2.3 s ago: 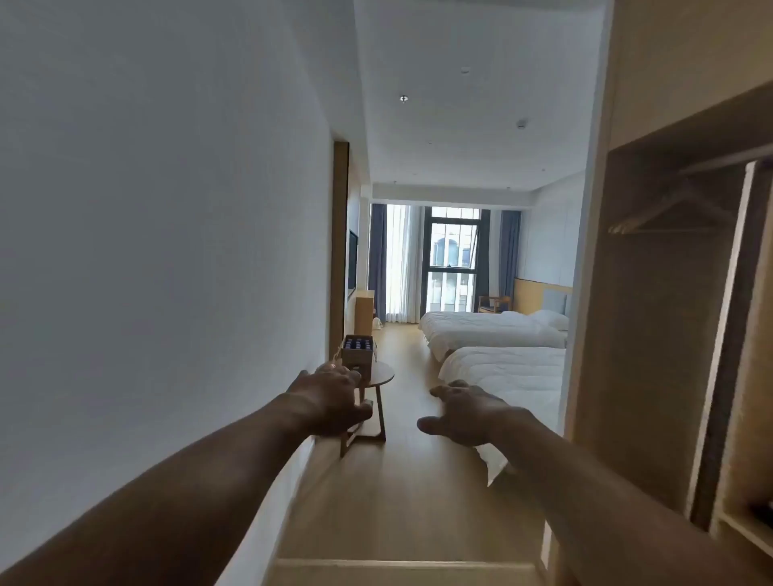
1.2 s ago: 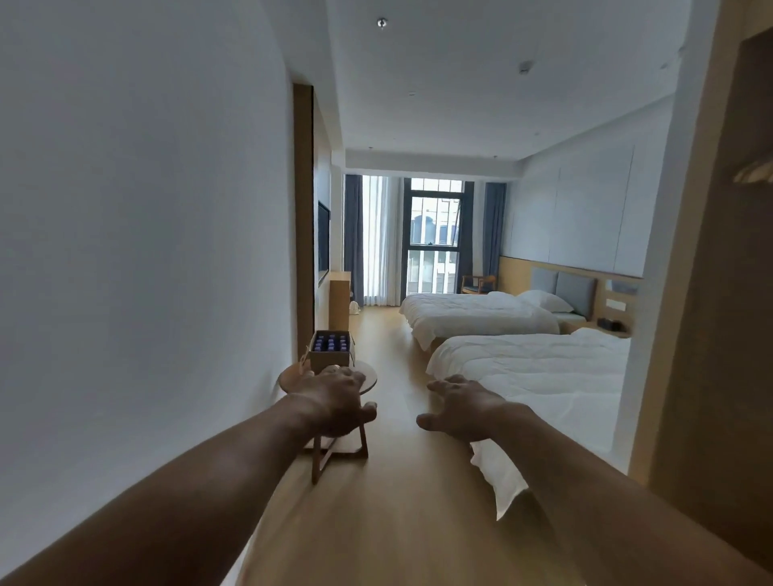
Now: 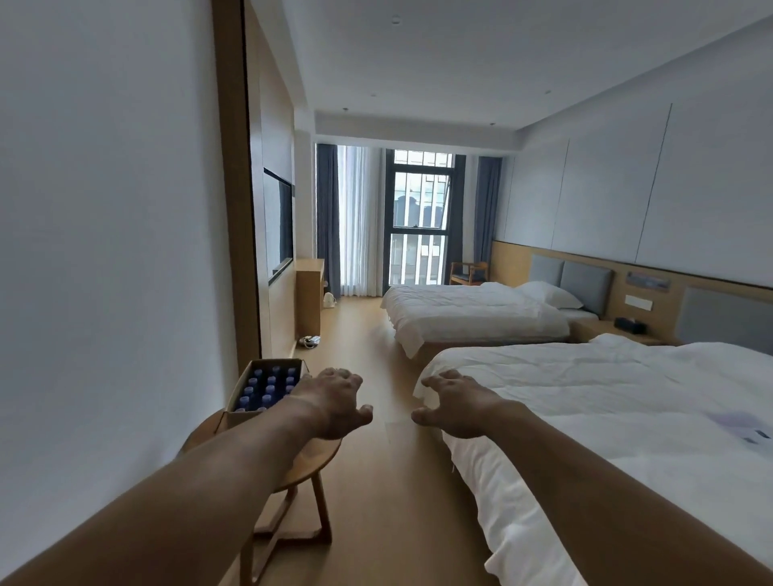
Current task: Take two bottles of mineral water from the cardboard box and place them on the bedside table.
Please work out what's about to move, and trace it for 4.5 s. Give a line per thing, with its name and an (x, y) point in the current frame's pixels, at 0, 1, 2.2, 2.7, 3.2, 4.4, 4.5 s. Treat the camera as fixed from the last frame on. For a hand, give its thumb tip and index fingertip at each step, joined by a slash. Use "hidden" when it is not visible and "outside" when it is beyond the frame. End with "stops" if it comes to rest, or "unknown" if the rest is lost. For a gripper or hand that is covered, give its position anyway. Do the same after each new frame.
water bottle with purple cap: hidden hidden (295, 370) (295, 370) (294, 377) (273, 313) (273, 312)
left hand: (374, 403)/(363, 373) (385, 304)/(376, 297) (306, 312)/(293, 313) (272, 341)/(257, 346) (271, 363)/(256, 370) (265, 327)/(250, 334) (274, 317)/(262, 325)
right hand: (410, 412)/(421, 375) (400, 308)/(403, 297) (320, 313)/(312, 309) (288, 349)/(284, 353) (295, 377)/(283, 386) (251, 305)/(253, 308) (251, 302)/(252, 305)

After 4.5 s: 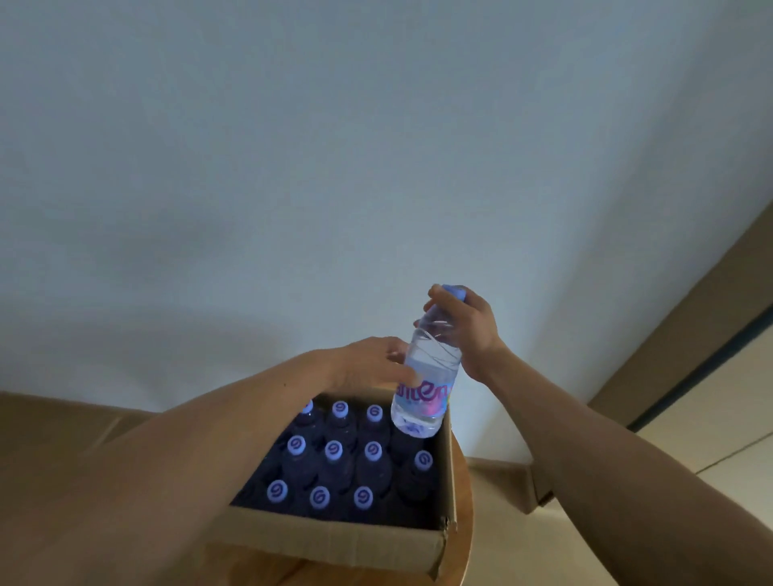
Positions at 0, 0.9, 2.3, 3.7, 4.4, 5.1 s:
water bottle with purple cap: (431, 366) (358, 407) (414, 340) hidden hidden hidden
water bottle with purple cap: (419, 477) (409, 480) (489, 392) hidden hidden hidden
left hand: (424, 380)/(419, 363) (376, 418)/(375, 406) (432, 356)/(439, 349) unknown
right hand: (430, 293)/(431, 303) (419, 479)/(409, 457) (513, 320)/(500, 330) unknown

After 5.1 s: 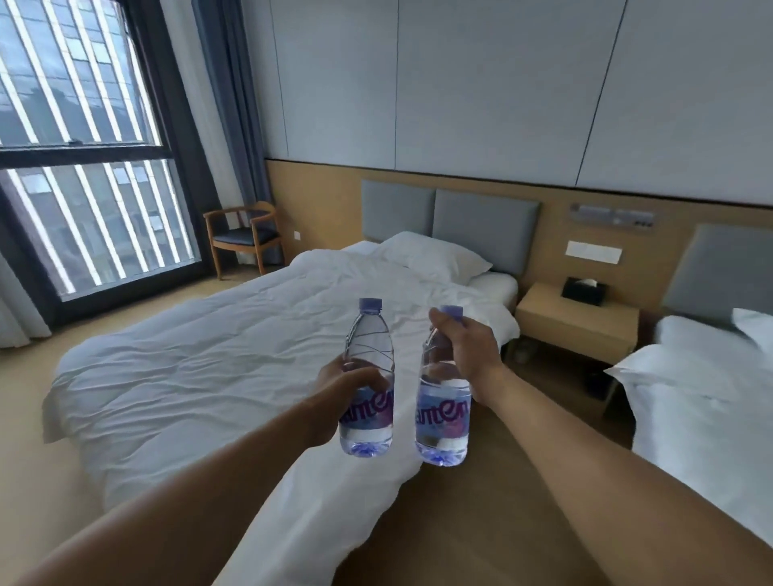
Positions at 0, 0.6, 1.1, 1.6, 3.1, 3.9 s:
water bottle with purple cap: (367, 379) (503, 291) (546, 253) (567, 231) (587, 261) (582, 280)
water bottle with purple cap: (444, 388) (552, 300) (584, 265) (598, 241) (603, 260) (594, 284)
left hand: (387, 389)/(377, 369) (514, 304)/(506, 300) (554, 268)/(552, 265) (575, 244)/(572, 243) (591, 270)/(590, 268) (585, 291)/(584, 284)
right hand: (428, 310)/(431, 335) (545, 258)/(546, 275) (578, 240)/(585, 247) (599, 224)/(603, 228) (602, 253)/(602, 256) (592, 277)/(593, 279)

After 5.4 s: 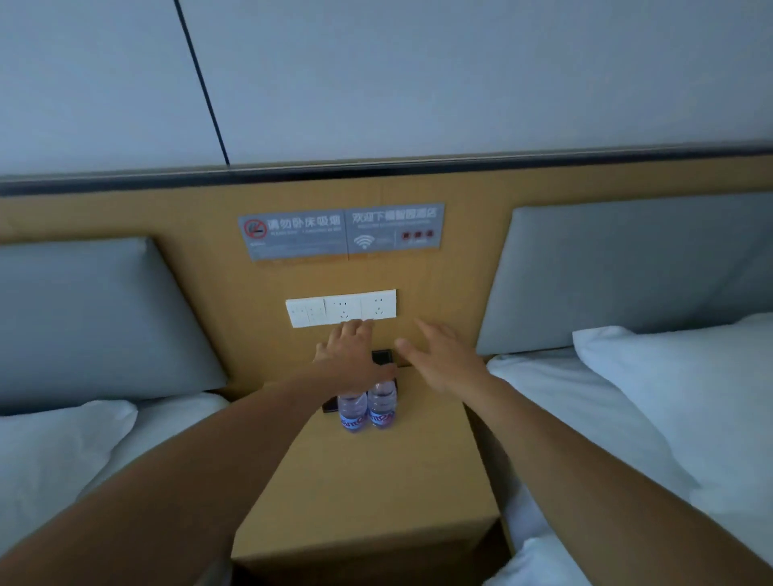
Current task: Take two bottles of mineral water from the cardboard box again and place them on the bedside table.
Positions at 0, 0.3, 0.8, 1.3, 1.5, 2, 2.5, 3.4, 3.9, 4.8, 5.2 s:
left hand: (396, 364)/(369, 315) (457, 395)/(435, 332) outside unknown
right hand: (398, 338)/(416, 315) (478, 378)/(506, 349) outside unknown

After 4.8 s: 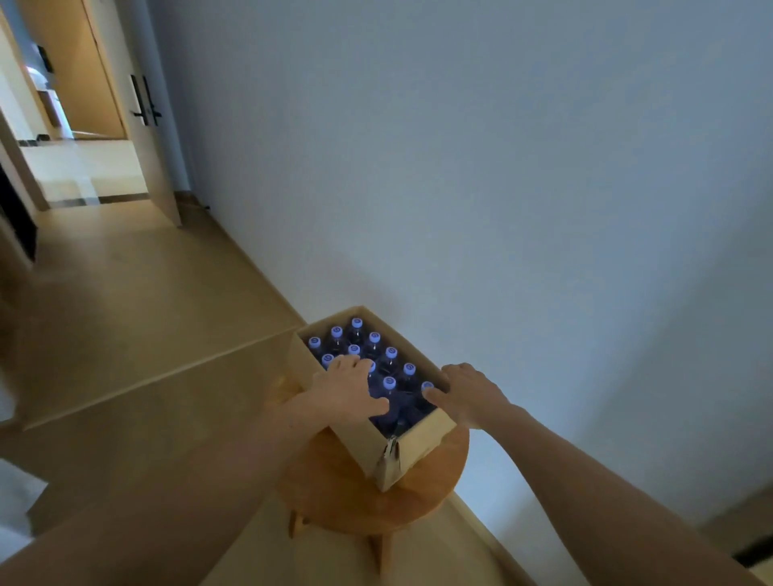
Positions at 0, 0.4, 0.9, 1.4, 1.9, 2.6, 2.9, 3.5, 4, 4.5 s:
water bottle with purple cap: (423, 400) (423, 400) (423, 407) (414, 387) (392, 303) (375, 309) (364, 321) (351, 335) (328, 299) (246, 303)
water bottle with purple cap: (388, 401) (388, 401) (388, 401) (388, 401) (388, 401) (388, 401) (388, 401) (390, 387) (376, 306) (322, 299)
left hand: (385, 398)/(368, 359) (393, 363)/(369, 338) (387, 369)/(363, 352) (370, 352)/(348, 334) (356, 309)/(333, 292) (391, 310)/(384, 312) (379, 324)/(374, 324) (363, 335)/(359, 340) (342, 302)/(333, 307) (264, 305)/(261, 305)
right hand: (424, 387)/(438, 383) (418, 373)/(419, 367) (422, 409)/(415, 397) (407, 376)/(411, 373) (388, 265)/(392, 268) (373, 258)/(364, 277) (388, 382)/(381, 369) (385, 390)/(386, 377) (372, 270)/(371, 274) (296, 260)/(309, 265)

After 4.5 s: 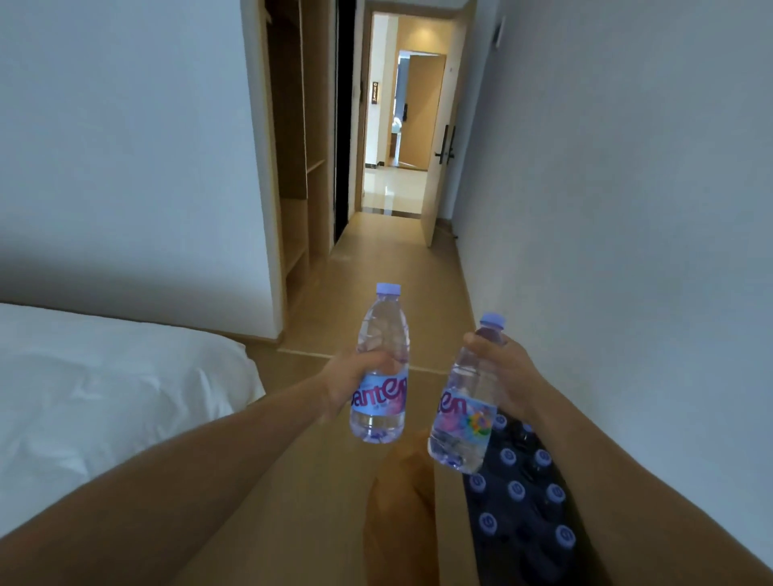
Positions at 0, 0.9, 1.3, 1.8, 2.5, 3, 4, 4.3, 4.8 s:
water bottle with purple cap: (382, 366) (198, 451) outside hidden hidden hidden hidden hidden hidden
water bottle with purple cap: (470, 396) (311, 409) outside hidden hidden hidden hidden hidden hidden
left hand: (398, 376)/(403, 369) (226, 447)/(220, 424) outside unknown
right hand: (457, 341)/(474, 350) (279, 354)/(294, 357) outside unknown

